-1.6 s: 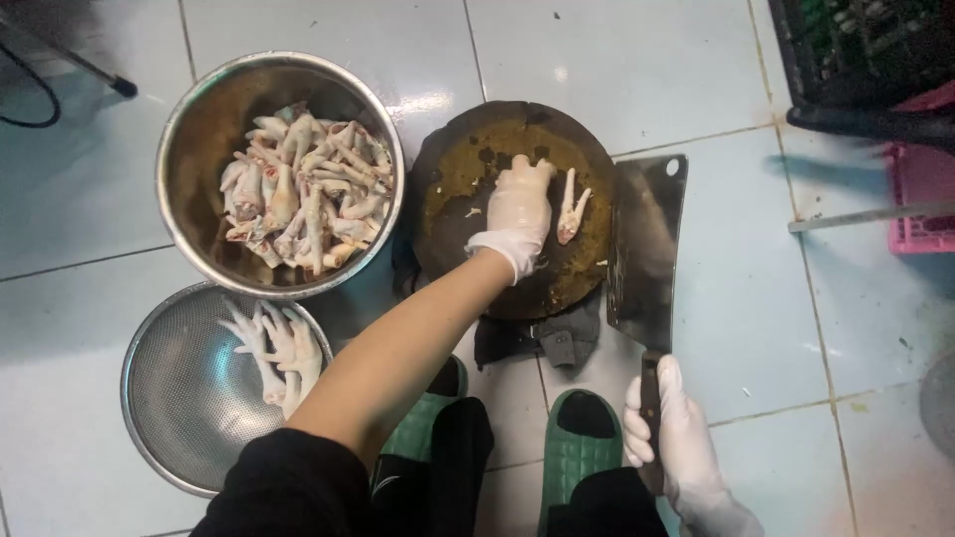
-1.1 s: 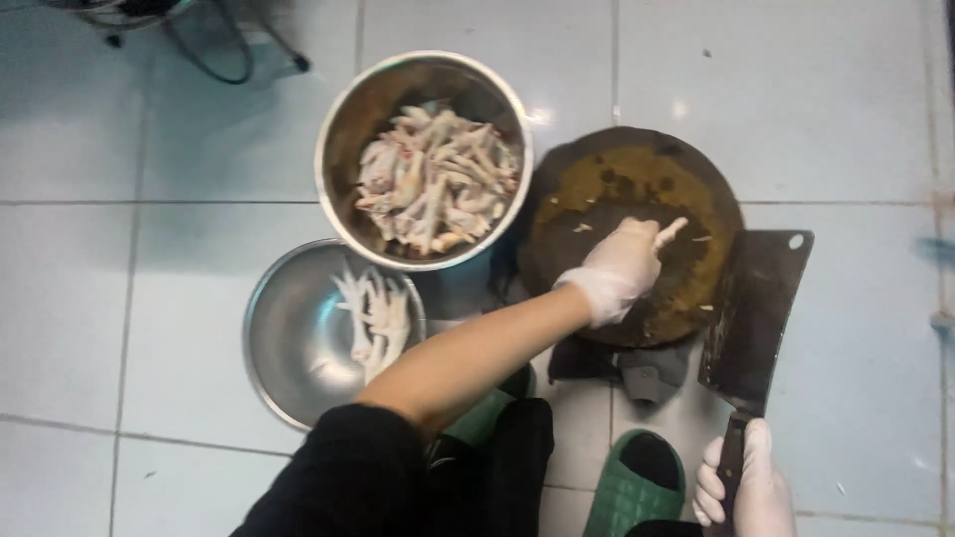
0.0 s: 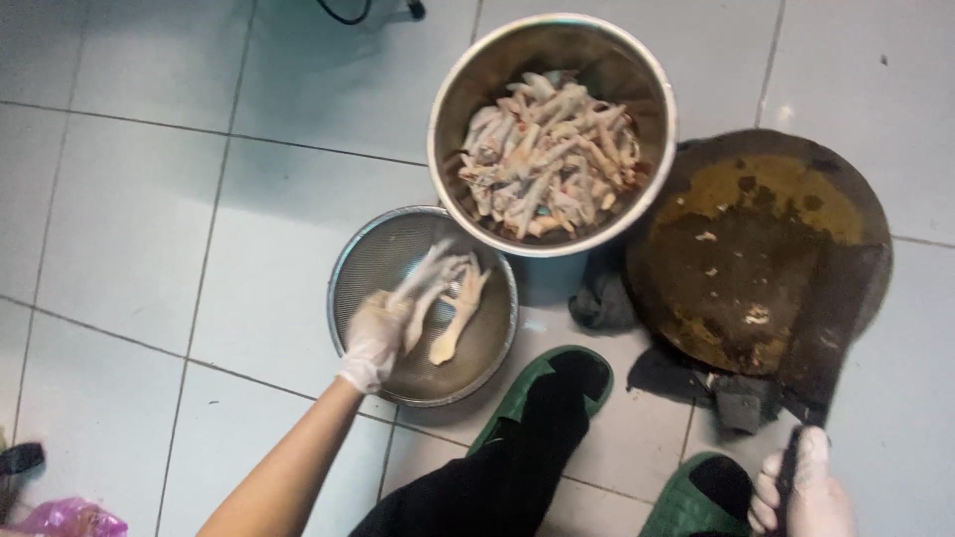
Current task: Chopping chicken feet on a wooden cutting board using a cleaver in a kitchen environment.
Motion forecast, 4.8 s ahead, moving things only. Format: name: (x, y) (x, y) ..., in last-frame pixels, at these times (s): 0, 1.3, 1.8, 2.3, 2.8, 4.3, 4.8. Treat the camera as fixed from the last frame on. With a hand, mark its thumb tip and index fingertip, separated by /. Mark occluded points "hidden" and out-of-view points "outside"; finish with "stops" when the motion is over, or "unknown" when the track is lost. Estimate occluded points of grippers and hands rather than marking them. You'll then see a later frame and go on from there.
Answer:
steel cleaver with dark handle: (825, 343) hidden (824, 284) (824, 302) (791, 281) (899, 341) (897, 357)
pale pink chicken foot: (422, 286) (859, 275) (809, 275) (826, 303) (810, 286) (840, 282) (846, 314)
left hand: (408, 299)/(404, 301) (659, 306)/(654, 269) (715, 290)/(739, 248) (712, 298)/(723, 260) (727, 298)/(724, 284) (704, 173)/(708, 162) (822, 308)/(842, 286)
right hand: (813, 427)/(777, 486) (853, 364)/(792, 393) (817, 374)/(780, 420) (832, 378)/(780, 427) (788, 363)/(759, 414) (854, 431)/(818, 462) (852, 438)/(825, 477)

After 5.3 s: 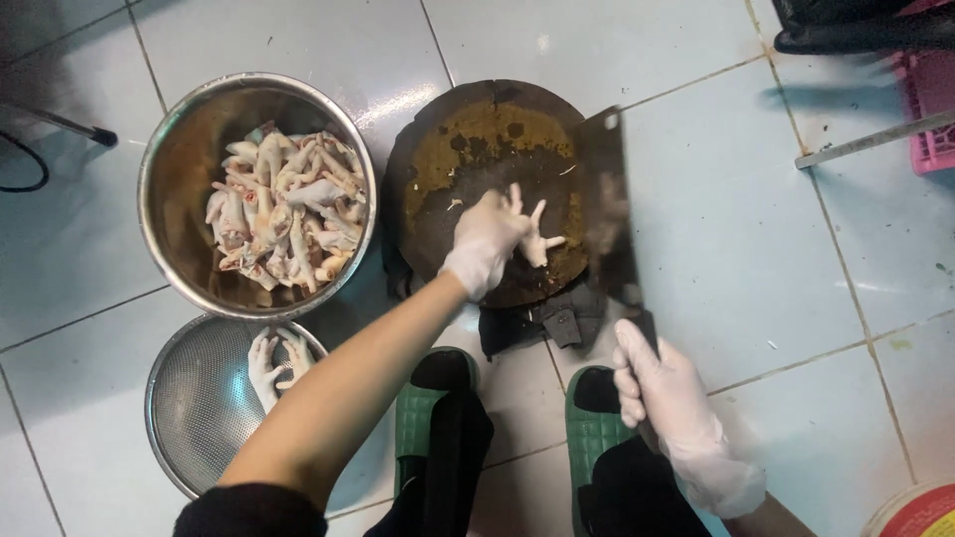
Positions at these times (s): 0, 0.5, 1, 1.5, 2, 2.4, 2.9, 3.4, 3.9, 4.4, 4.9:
steel cleaver with dark handle: (612, 224) (548, 257) (544, 272) (550, 260) (552, 257) (557, 256) (553, 247) (579, 236) (582, 247) (573, 199) (584, 224)
pale pink chicken foot: (533, 237) (520, 236) (511, 237) (518, 234) (520, 229) (515, 222) (522, 220) (541, 216) (553, 219) (541, 211) (540, 221)
left hand: (518, 234)/(525, 211) (509, 207)/(507, 223) (507, 226)/(498, 220) (511, 222)/(500, 217) (510, 251)/(517, 228) (497, 237)/(513, 224) (526, 240)/(526, 228) (532, 232)/(546, 216) (534, 221)/(552, 203) (563, 234)/(564, 219) (559, 238)/(559, 219)
right hand: (619, 326)/(619, 368) (576, 344)/(583, 388) (580, 365)/(582, 408) (581, 362)/(586, 379) (589, 349)/(604, 364) (597, 345)/(606, 365) (592, 331)/(606, 350) (617, 319)/(617, 350) (633, 325)/(645, 349) (629, 262)/(635, 318) (641, 288)/(642, 350)

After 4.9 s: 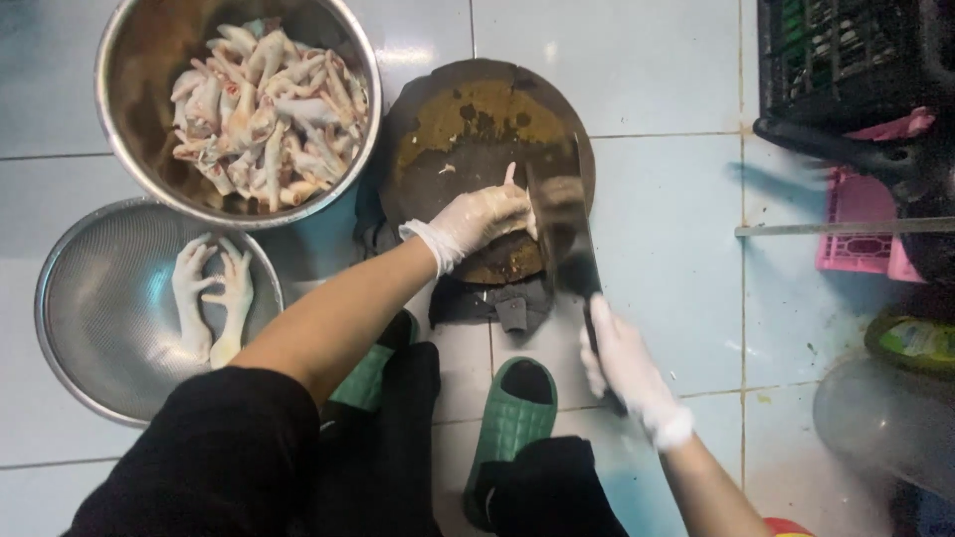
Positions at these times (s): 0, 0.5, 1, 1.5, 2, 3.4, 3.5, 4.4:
steel cleaver with dark handle: (564, 224) (566, 238) (559, 238) (542, 220) (533, 206) (667, 106) (745, 105) (547, 220)
left hand: (535, 231)/(540, 214) (524, 225)/(531, 219) (528, 227)/(529, 215) (524, 225)/(526, 212) (513, 218)/(518, 208) (472, 297)/(467, 280) stops
right hand: (596, 294)/(581, 348) (607, 298)/(593, 366) (594, 301)/(581, 351) (564, 284)/(559, 319) (556, 273)/(545, 317) (647, 259)/(611, 278) (647, 279)/(625, 284) (579, 257)/(567, 272)

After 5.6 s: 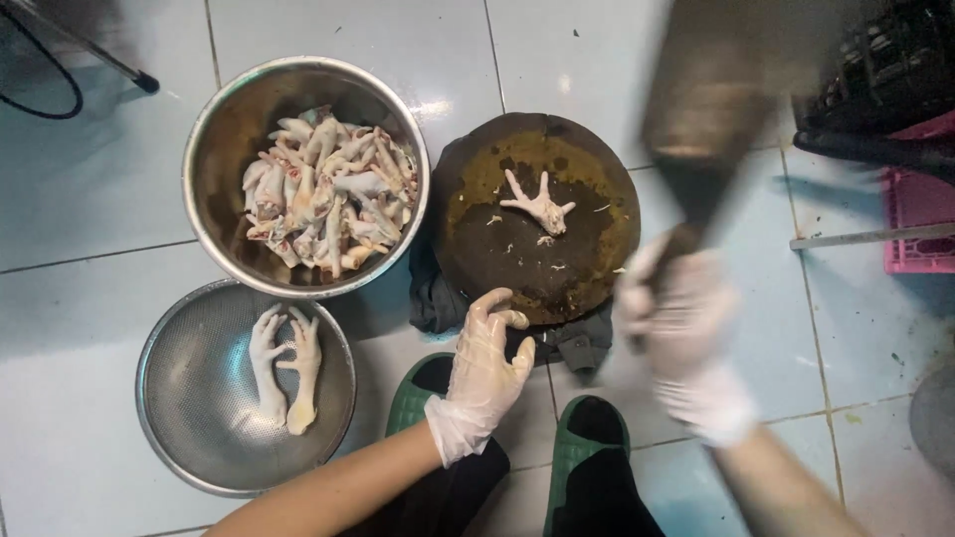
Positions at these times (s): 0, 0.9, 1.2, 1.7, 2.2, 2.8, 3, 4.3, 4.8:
steel cleaver with dark handle: (713, 112) (550, 218) (540, 210) (598, 207) (557, 236) (576, 207) (568, 217) (544, 185) (593, 298)
left hand: (530, 341)/(519, 328) (523, 338)/(512, 326) (523, 325)/(513, 314) (537, 232)/(534, 224) (522, 218)/(530, 229) (524, 210)/(531, 216) (523, 202)/(521, 209) (510, 198)/(526, 201) (521, 226)/(536, 218)
right hand: (691, 225)/(627, 267) (579, 248)/(587, 274) (582, 276)/(583, 317) (620, 296)/(635, 324) (585, 287)/(609, 292) (618, 267)/(619, 302) (609, 279)/(622, 312) (583, 253)/(596, 290) (636, 369)/(622, 412)

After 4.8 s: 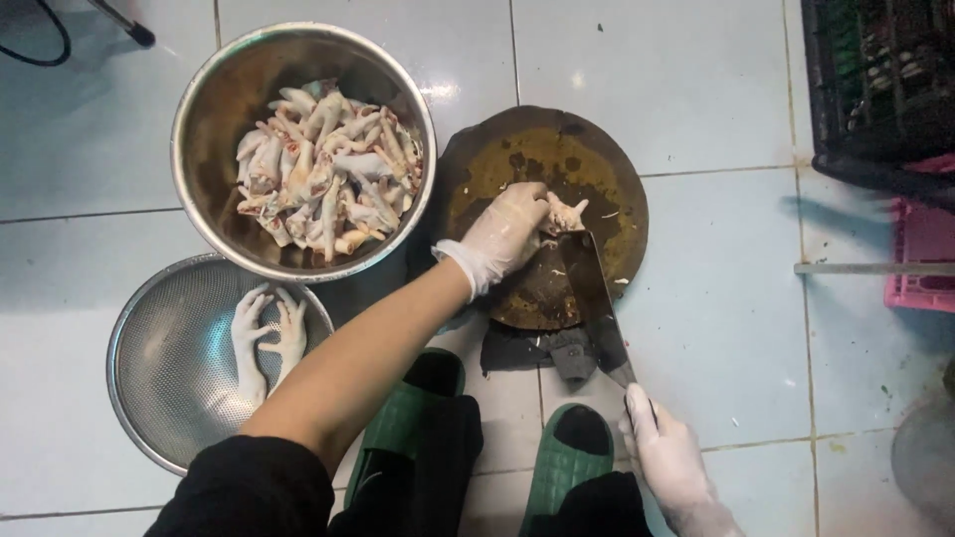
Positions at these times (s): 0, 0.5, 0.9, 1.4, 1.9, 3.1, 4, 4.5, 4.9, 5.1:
steel cleaver with dark handle: (595, 306) (628, 280) (621, 282) (584, 291) (572, 288) (554, 220) (570, 295) (558, 262) (591, 297) (600, 307)
pale pink chicken foot: (563, 216) (565, 216) (563, 242) (537, 252) (544, 244) (539, 226) (547, 234) (549, 216) (552, 209) (552, 209)
left hand: (527, 223)/(543, 216) (539, 206)/(552, 203) (556, 244)/(548, 227) (510, 248)/(530, 233) (527, 256)/(545, 253) (544, 251)/(545, 242) (512, 260)/(520, 247) (518, 256)/(540, 232) (496, 234)/(506, 234) (515, 221)/(520, 203)
right hand: (634, 384)/(615, 426) (651, 375)/(628, 417) (647, 374)/(628, 417) (619, 380)/(605, 426) (598, 368)/(592, 405) (582, 293)/(575, 355) (608, 369)/(604, 416) (589, 335)/(604, 349) (629, 378)/(626, 430) (638, 390)/(637, 437)

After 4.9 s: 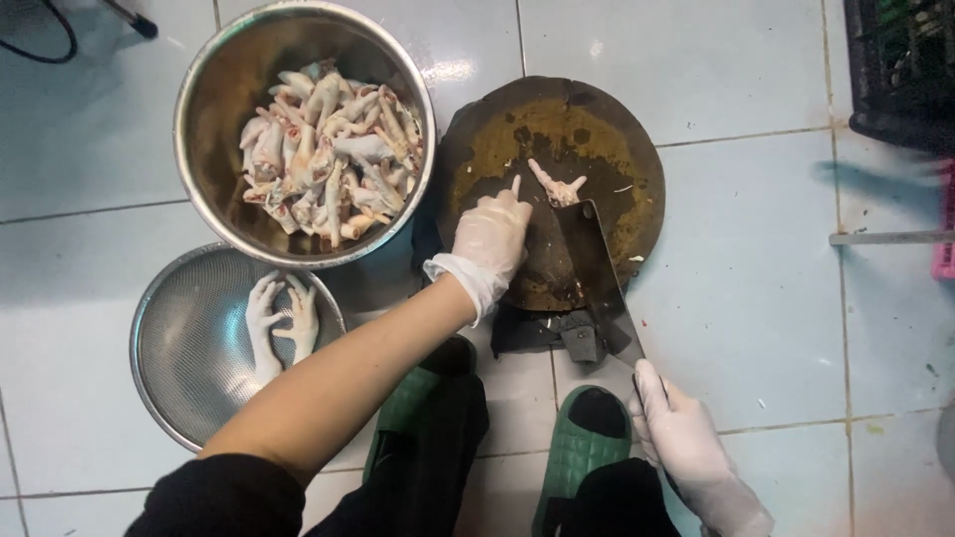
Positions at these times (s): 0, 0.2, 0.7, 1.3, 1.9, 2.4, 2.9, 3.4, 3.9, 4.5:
steel cleaver with dark handle: (600, 280) (610, 291) (637, 279) (634, 274) (628, 267) (634, 249) outside (583, 195) (860, 109) (617, 125)
whole white chicken foot: (261, 327) (261, 327) (261, 327) (261, 327) (160, 274) (557, 196) stops
left hand: (502, 218)/(513, 218) (520, 204)/(525, 185) (548, 216)/(566, 202) (234, 249)/(236, 228) (207, 295)/(219, 290) (543, 229)/(546, 204) (494, 306)/(501, 276) (501, 273)/(503, 248) (489, 274)/(491, 252) (520, 248)/(515, 230)
right hand: (641, 365)/(638, 418) (652, 377)/(650, 426) (661, 359)/(651, 409) (653, 352)/(639, 409) (631, 352)/(635, 376) (635, 370)/(629, 353) (851, 162)/(849, 182) (592, 280)/(606, 299) (679, 222)/(637, 266) (654, 252)/(632, 298)

